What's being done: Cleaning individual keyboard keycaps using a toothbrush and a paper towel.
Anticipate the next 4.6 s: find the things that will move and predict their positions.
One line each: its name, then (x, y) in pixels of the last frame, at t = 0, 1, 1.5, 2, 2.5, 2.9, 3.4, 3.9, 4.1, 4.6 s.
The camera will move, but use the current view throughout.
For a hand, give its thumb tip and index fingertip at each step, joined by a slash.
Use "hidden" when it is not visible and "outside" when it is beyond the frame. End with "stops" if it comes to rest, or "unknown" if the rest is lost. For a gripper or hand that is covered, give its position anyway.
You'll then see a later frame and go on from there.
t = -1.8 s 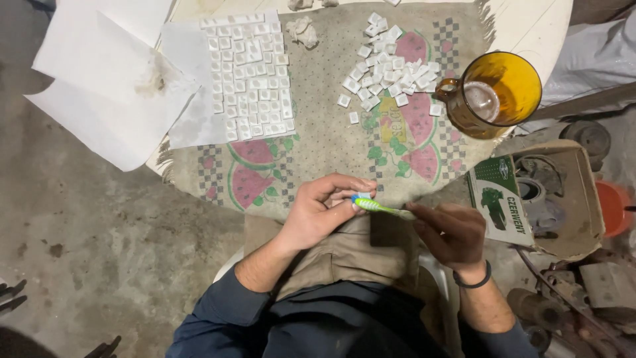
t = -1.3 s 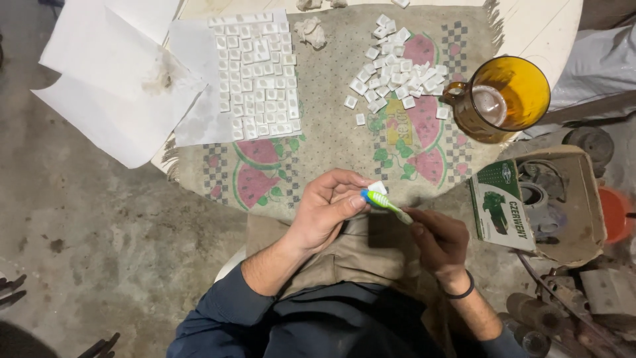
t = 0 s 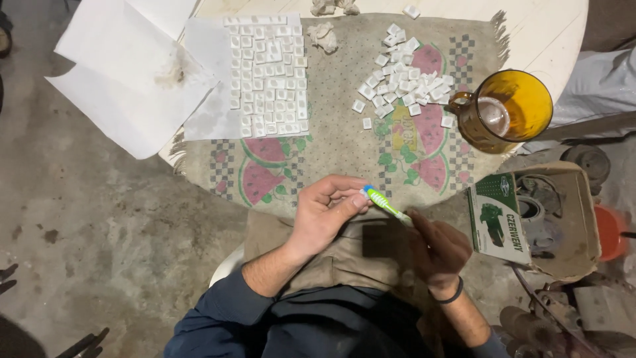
green and white toothbrush: (396, 213) (413, 209) (407, 205) (404, 213) (399, 209) (408, 208) (399, 209) (401, 211) stops
left hand: (360, 201)/(364, 186) (366, 199)/(366, 186) (366, 196)/(361, 177) (365, 200)/(351, 163) (366, 201)/(350, 163) (365, 198)/(365, 185) (362, 201)/(361, 182) (367, 208)/(356, 173) (364, 205)/(352, 173) (363, 203)/(350, 172)
right hand: (414, 228)/(415, 211) (437, 222)/(439, 207) (426, 222)/(427, 207) (421, 223)/(423, 210) (419, 221)/(420, 208) (432, 224)/(433, 211) (420, 223)/(422, 211) stops

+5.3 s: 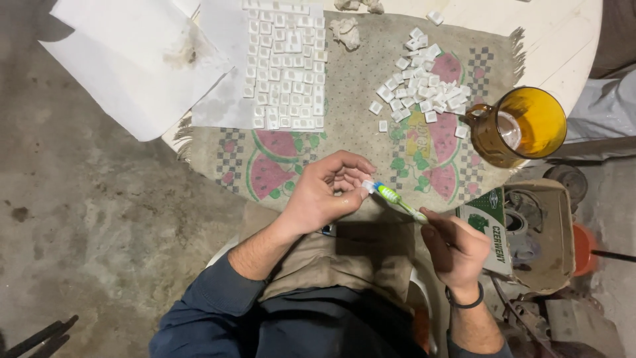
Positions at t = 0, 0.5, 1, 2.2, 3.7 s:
green and white toothbrush: (407, 207) (406, 211) (400, 211) (581, 164) (402, 209)
white keycap: (368, 186) (366, 190) (365, 184) (368, 180) (379, 176)
left hand: (365, 193)/(369, 175) (367, 199)/(365, 165) (364, 193)/(355, 162) (364, 188)/(351, 158) (377, 184)/(355, 164)
right hand: (428, 226)/(428, 213) (425, 225)/(430, 213) (418, 226)/(420, 211) (598, 221)/(595, 217) (418, 226)/(421, 212)

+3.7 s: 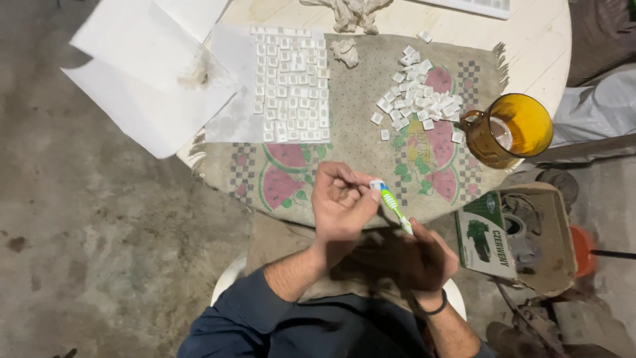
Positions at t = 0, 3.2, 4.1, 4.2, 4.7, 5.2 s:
green and white toothbrush: (400, 216) (522, 156) stops
white keycap: (377, 185) (200, 86) (206, 166) (207, 176) (210, 230) (271, 230)
stained white paper towel: (154, 97) (150, 126) (146, 121) (129, 125) (188, 258) (263, 265)
left hand: (375, 192)/(353, 175) (199, 105)/(199, 96) (186, 98)/(193, 94) (168, 105)/(173, 96) (202, 238)/(201, 218) (262, 246)/(264, 224)
right hand: (417, 232)/(419, 218) (510, 184)/(511, 178) (473, 214)/(473, 197) (437, 228)/(436, 211) (225, 243)/(215, 211) (282, 233)/(282, 218)

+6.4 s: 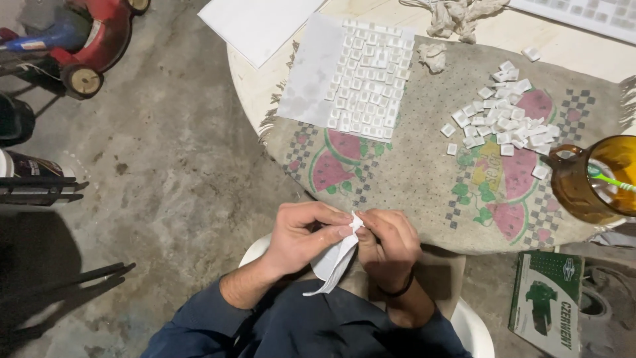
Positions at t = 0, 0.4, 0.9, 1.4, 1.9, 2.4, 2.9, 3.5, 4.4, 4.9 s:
white keycap: (356, 223) (361, 228) (368, 228) (360, 215) (353, 212) (360, 215) (360, 214) (362, 214) (360, 212) (360, 217)
stained white paper towel: (336, 257) (339, 260) (344, 257) (340, 247) (358, 239) (346, 245) (359, 241) (349, 244) (348, 241) (336, 249)
left hand: (345, 233)/(347, 224) (341, 237)/(352, 228) (349, 235)/(359, 224) (350, 225)/(350, 212) (347, 218)/(346, 204) (351, 219)/(358, 204) (348, 221)/(356, 199) (349, 220)/(353, 204) (349, 214)/(357, 204) (347, 220)/(356, 194)
right hand: (359, 224)/(367, 214) (355, 229)/(368, 218) (361, 227)/(375, 219) (364, 226)/(370, 206) (389, 221)/(405, 191) (369, 222)/(373, 207) (374, 215)/(376, 204) (366, 219)/(367, 205) (370, 216)/(369, 206) (357, 226)/(366, 205)

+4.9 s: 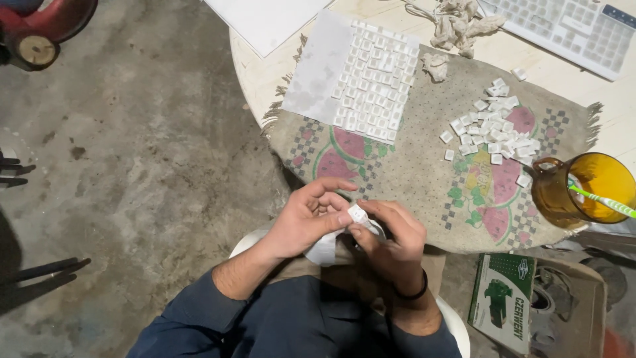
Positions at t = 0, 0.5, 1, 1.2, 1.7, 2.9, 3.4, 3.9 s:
white keycap: (358, 214) (367, 209) (377, 205) (396, 201) hidden hidden (325, 109) (324, 110)
stained white paper towel: (333, 244) (354, 239) (352, 234) (339, 230) (300, 254) (291, 256) stops
left hand: (346, 216)/(354, 191) (347, 221)/(353, 195) (343, 220)/(351, 200) (333, 213)/(338, 193) (302, 228)/(304, 213) (292, 233)/(291, 222) stops
right hand: (355, 222)/(366, 202) (367, 222)/(371, 200) (376, 216)/(384, 198) (391, 211)/(400, 194) (399, 180)/(393, 163) (383, 181)/(388, 169) (323, 120)/(335, 107) (325, 120)/(340, 104)

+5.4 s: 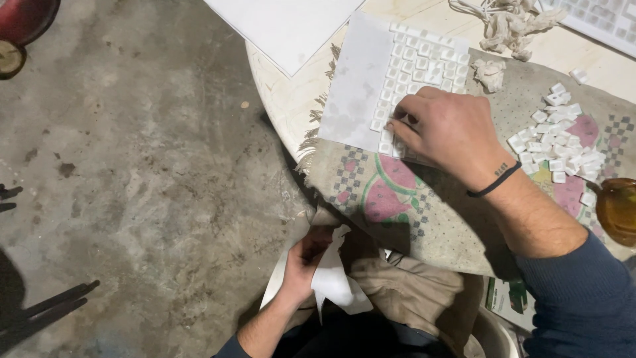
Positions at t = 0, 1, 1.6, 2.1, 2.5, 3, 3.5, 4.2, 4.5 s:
stained white paper towel: (332, 275) (375, 272) (390, 301) (373, 310) (381, 311) (368, 301) (385, 284) (405, 286) (415, 252)
left hand: (331, 255)/(330, 240) (371, 340)/(347, 269) (341, 284)/(340, 273) (343, 298)/(341, 274) (377, 311)/(380, 262) (348, 278)/(354, 268) (243, 119)/(254, 123) outside (411, 276)/(429, 171)
right hand: (394, 126)/(409, 116) (404, 276)/(409, 286) (437, 278)/(419, 274) (403, 298)/(388, 279) (402, 289)/(385, 277) (400, 280)/(384, 269) (410, 275)/(396, 261) (428, 285)/(414, 268) (443, 251)/(427, 229)

